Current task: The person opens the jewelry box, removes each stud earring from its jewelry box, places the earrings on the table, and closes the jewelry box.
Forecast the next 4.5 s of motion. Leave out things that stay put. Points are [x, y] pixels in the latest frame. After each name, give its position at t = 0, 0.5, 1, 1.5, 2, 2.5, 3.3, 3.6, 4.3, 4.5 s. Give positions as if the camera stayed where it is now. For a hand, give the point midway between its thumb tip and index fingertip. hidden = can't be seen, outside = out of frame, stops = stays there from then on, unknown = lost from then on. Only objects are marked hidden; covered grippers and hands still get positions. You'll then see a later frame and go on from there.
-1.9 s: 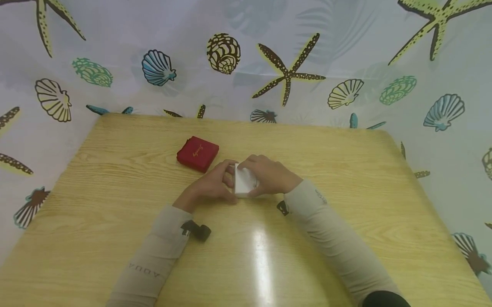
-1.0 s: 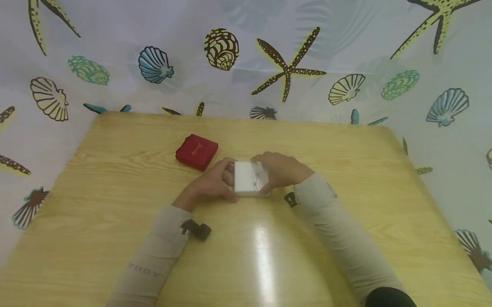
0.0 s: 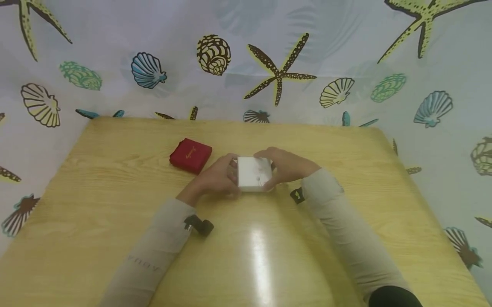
white jewelry box: [254, 173] [270, 167] [283, 163] stops
red jewelry box lid with gold lettering: [191, 154] [191, 154] [191, 154] [191, 154] [191, 154] [193, 155] [202, 159] [211, 167] [233, 192] [234, 198]
red jewelry box base with black insert: [187, 168] [187, 168] [187, 168] [187, 168] [187, 168] [191, 171] [205, 172] [216, 181] [240, 208] [240, 214]
left hand: [243, 174] [257, 166] [268, 162] [274, 164] [250, 155] [201, 146] [203, 163] [211, 170] [234, 193] [236, 197]
right hand: [260, 172] [274, 165] [286, 161] [291, 162] [289, 162] [284, 161] stops

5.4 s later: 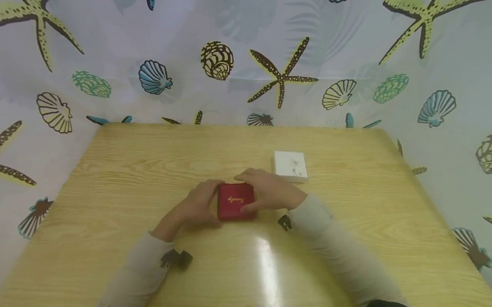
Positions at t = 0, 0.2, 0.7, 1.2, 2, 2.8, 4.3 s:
red jewelry box lid with gold lettering: [236, 200] [236, 199] [238, 198] [238, 197] [238, 195] [239, 192] [255, 165]
red jewelry box base with black insert: [236, 218] [233, 217] [233, 214] [235, 211] [235, 208] [235, 199] [235, 199]
right hand: [240, 192] [236, 199] [238, 199] [239, 197] [240, 196] [240, 192] [252, 164]

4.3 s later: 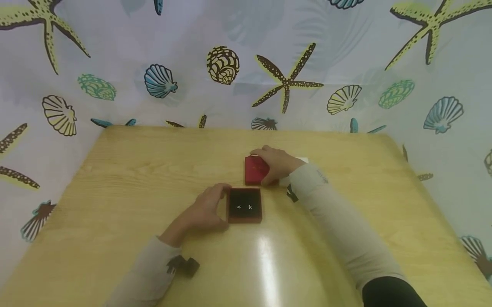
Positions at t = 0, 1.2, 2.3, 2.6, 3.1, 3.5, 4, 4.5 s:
small stud earring: [250, 207] [250, 207] [250, 205] [249, 204] [258, 196] [274, 196] [284, 197] [284, 197]
right hand: [256, 168] [253, 202] [252, 203] [252, 203] [260, 194] [276, 193] [286, 195] [288, 195]

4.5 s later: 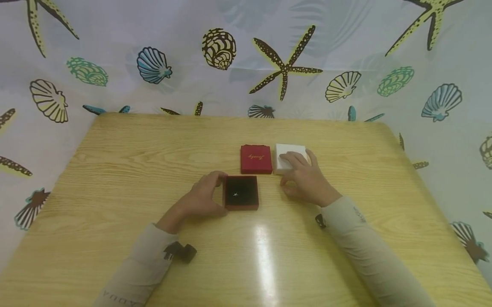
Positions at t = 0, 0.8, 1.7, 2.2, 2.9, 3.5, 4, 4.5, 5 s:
small stud earring: [235, 194] [235, 194] [235, 194] [235, 194] [235, 192] [235, 191] [268, 177] [289, 188] [289, 190]
right hand: [285, 184] [273, 175] [238, 192] [239, 193] [241, 194] [241, 190] [272, 178] [292, 185] [292, 186]

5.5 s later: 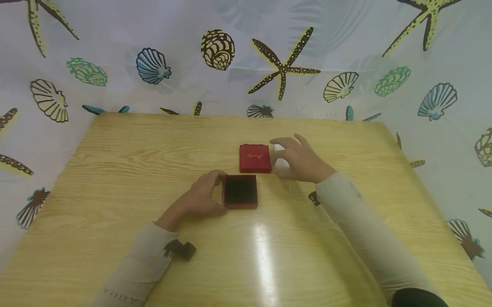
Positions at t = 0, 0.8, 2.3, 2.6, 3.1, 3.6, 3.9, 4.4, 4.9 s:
red jewelry box lid with gold lettering: [255, 157] [253, 157] [240, 184] [240, 186] [241, 188] stops
red jewelry box base with black insert: [241, 192] [241, 192] [241, 192] [241, 192] [241, 192] [241, 192] [241, 192] [241, 192] [245, 211]
right hand: [276, 168] [251, 158] [236, 183] [236, 187] [237, 189] [237, 190] [237, 191] [237, 191] [253, 191]

